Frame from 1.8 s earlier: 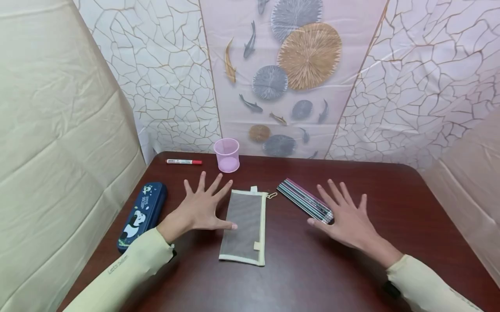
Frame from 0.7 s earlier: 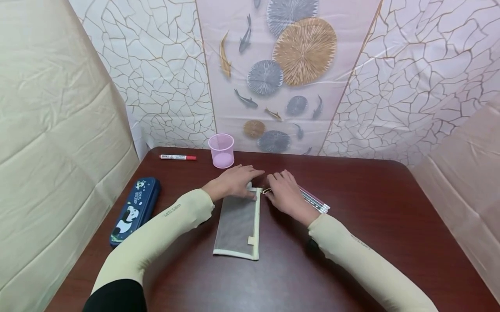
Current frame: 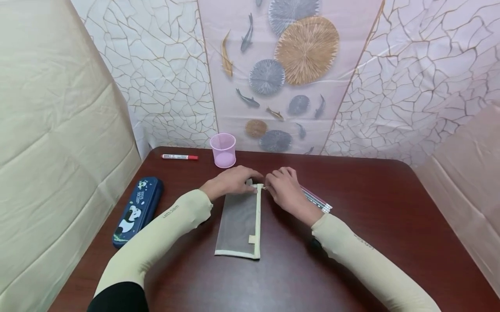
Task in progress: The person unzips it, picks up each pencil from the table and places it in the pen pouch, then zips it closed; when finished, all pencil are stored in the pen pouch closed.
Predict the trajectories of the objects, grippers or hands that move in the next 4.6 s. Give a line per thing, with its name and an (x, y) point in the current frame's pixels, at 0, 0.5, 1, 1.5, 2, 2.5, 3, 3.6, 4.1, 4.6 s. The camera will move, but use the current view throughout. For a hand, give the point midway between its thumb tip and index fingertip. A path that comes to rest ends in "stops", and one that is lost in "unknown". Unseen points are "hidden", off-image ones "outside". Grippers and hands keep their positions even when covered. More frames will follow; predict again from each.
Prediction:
mesh zipper pen pouch: (240, 221) (250, 226) (248, 219) (241, 210) (236, 196) (246, 197) (250, 213) (246, 213) (245, 213) (247, 204)
left hand: (265, 185) (260, 182) (257, 175) (251, 167) (245, 154) (252, 159) (263, 172) (266, 173) (258, 165) (268, 203)
right hand: (273, 187) (268, 177) (268, 182) (271, 206) (276, 229) (280, 210) (273, 198) (271, 204) stops

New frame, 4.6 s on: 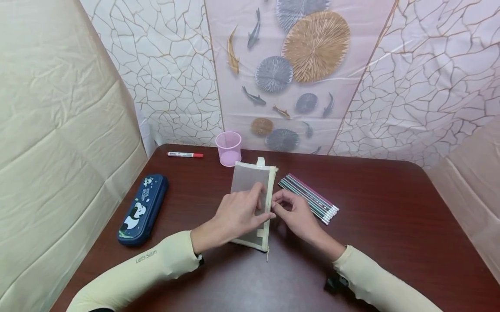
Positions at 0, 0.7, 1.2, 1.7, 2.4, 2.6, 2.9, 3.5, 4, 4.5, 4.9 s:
mesh zipper pen pouch: (252, 205) (260, 205) (255, 212) (254, 216) (256, 225) stops
left hand: (273, 204) (264, 198) (237, 197) (234, 198) (259, 208) stops
right hand: (275, 203) (279, 206) (286, 217) (291, 215) (291, 200) (303, 185) (312, 179) (313, 184) stops

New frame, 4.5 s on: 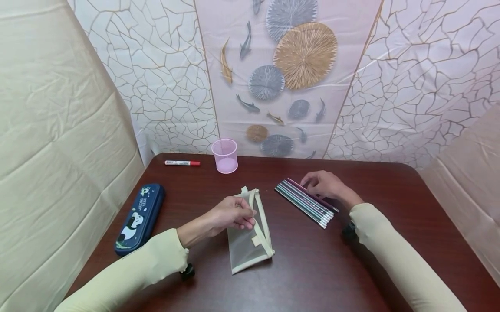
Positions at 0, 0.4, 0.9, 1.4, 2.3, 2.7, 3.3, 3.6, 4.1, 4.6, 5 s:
mesh zipper pen pouch: (250, 231) (250, 232) (247, 231) (248, 230) (249, 228) (251, 227) (251, 225) (252, 225) (252, 224) (255, 220) (253, 220)
pink striped pencil: (312, 194) (312, 194) (313, 194) (310, 189) (272, 199) (267, 206) (265, 214) stops
right hand: (309, 188) (309, 189) (309, 188) (306, 184) (276, 187) (272, 198) (270, 206) (269, 206) (269, 206) (282, 191) (302, 186)

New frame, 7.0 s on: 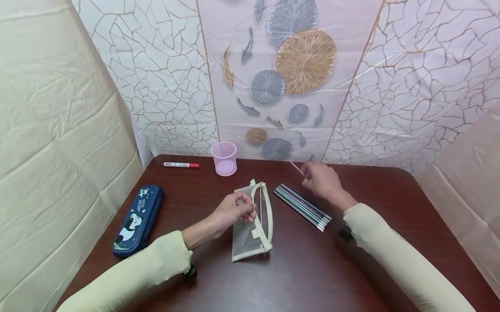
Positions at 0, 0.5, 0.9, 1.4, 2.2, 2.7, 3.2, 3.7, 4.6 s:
pink striped pencil: (308, 179) (289, 188) (277, 204) (274, 208) (271, 213) (263, 218) (261, 221) hidden hidden
right hand: (308, 177) (293, 182) (281, 199) (277, 205) (277, 205) (271, 210) (269, 213) (274, 205) (308, 193)

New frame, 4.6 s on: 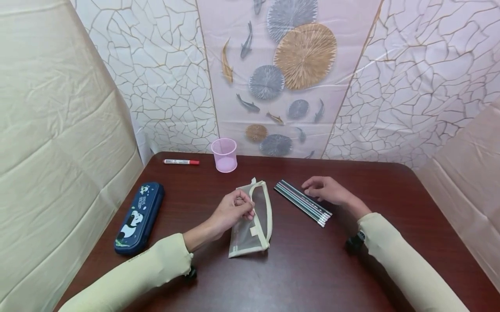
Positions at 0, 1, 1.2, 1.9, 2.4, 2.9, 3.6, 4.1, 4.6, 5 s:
green striped pencil: (306, 197) (308, 195) (307, 193) (285, 180) (267, 194) (259, 206) (254, 209) hidden hidden hidden
right hand: (309, 189) (308, 191) (307, 190) (288, 175) (272, 189) (265, 201) (262, 201) (264, 200) (289, 189) (307, 187)

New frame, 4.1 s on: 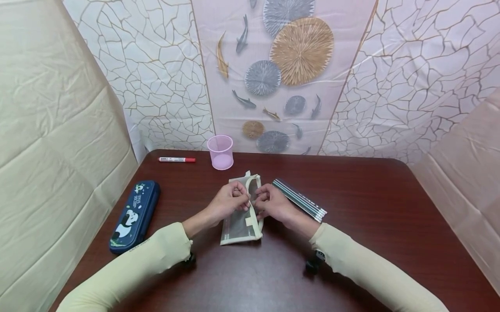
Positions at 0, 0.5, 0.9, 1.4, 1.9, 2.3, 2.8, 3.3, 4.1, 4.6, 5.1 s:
black striped pencil: (302, 195) (302, 195) (302, 195) (302, 195) (302, 193) (302, 191) (305, 187) (291, 181) (259, 198) (256, 202) (254, 205)
right hand: (261, 198) (286, 186) (304, 184) (305, 191) (302, 188) (298, 187) (302, 181) (293, 169) (266, 187) (266, 189) (263, 190)

